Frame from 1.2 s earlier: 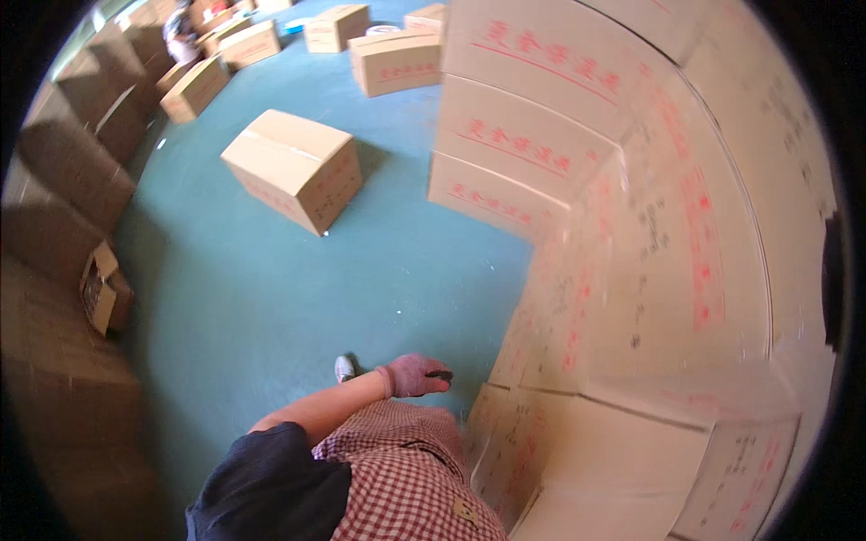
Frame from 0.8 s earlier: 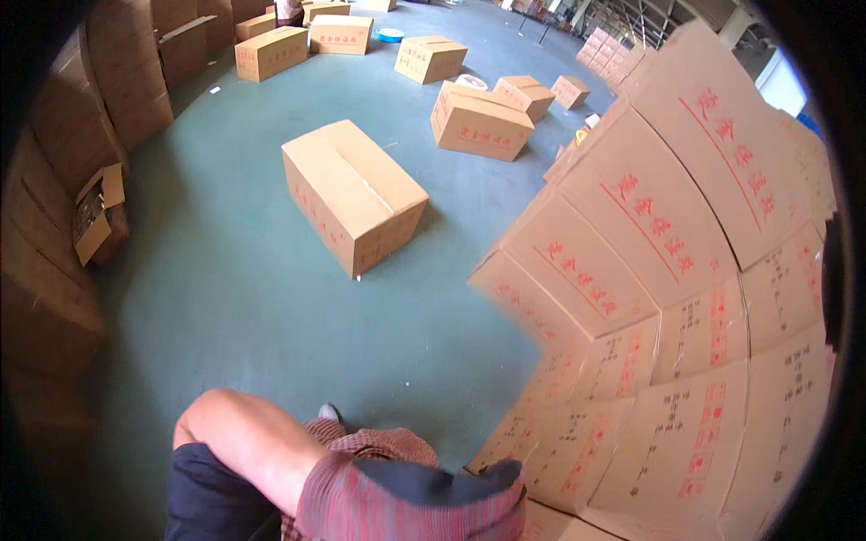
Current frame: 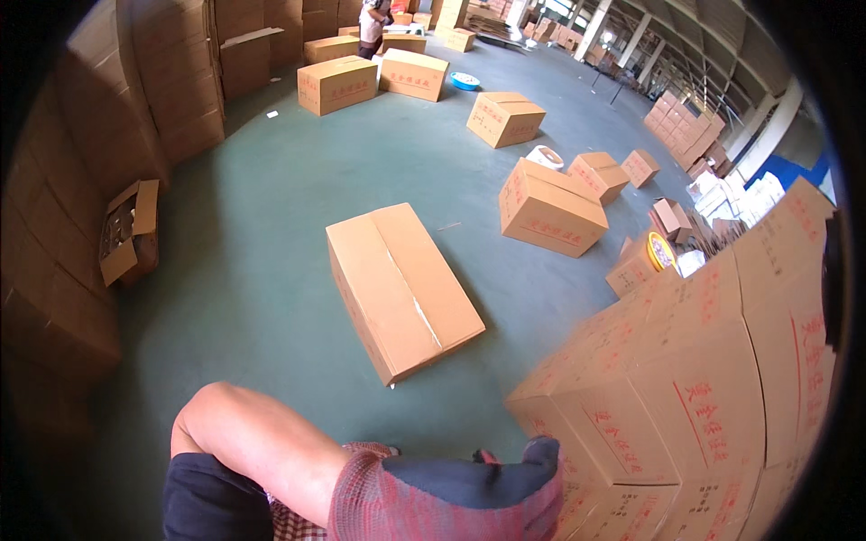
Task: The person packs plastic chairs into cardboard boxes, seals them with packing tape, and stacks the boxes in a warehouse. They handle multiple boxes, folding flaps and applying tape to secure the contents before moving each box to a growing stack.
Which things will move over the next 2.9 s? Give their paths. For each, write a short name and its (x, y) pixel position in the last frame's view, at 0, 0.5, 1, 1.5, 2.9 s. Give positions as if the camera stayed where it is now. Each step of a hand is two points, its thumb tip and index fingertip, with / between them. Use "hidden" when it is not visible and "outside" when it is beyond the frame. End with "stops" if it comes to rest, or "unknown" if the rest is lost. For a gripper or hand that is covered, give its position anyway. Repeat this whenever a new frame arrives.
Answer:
taped cardboard box: (402, 291) (402, 291) (395, 289) (385, 307) (462, 378)
left hand: (490, 532)/(540, 494) (363, 215)/(362, 218) (339, 207)/(332, 211) (362, 209)/(359, 215) (533, 346)/(555, 342)
right hand: (484, 437)/(481, 438) (388, 400)/(392, 404) (393, 361)/(387, 369) (426, 371)/(429, 389) (451, 469)/(455, 468)

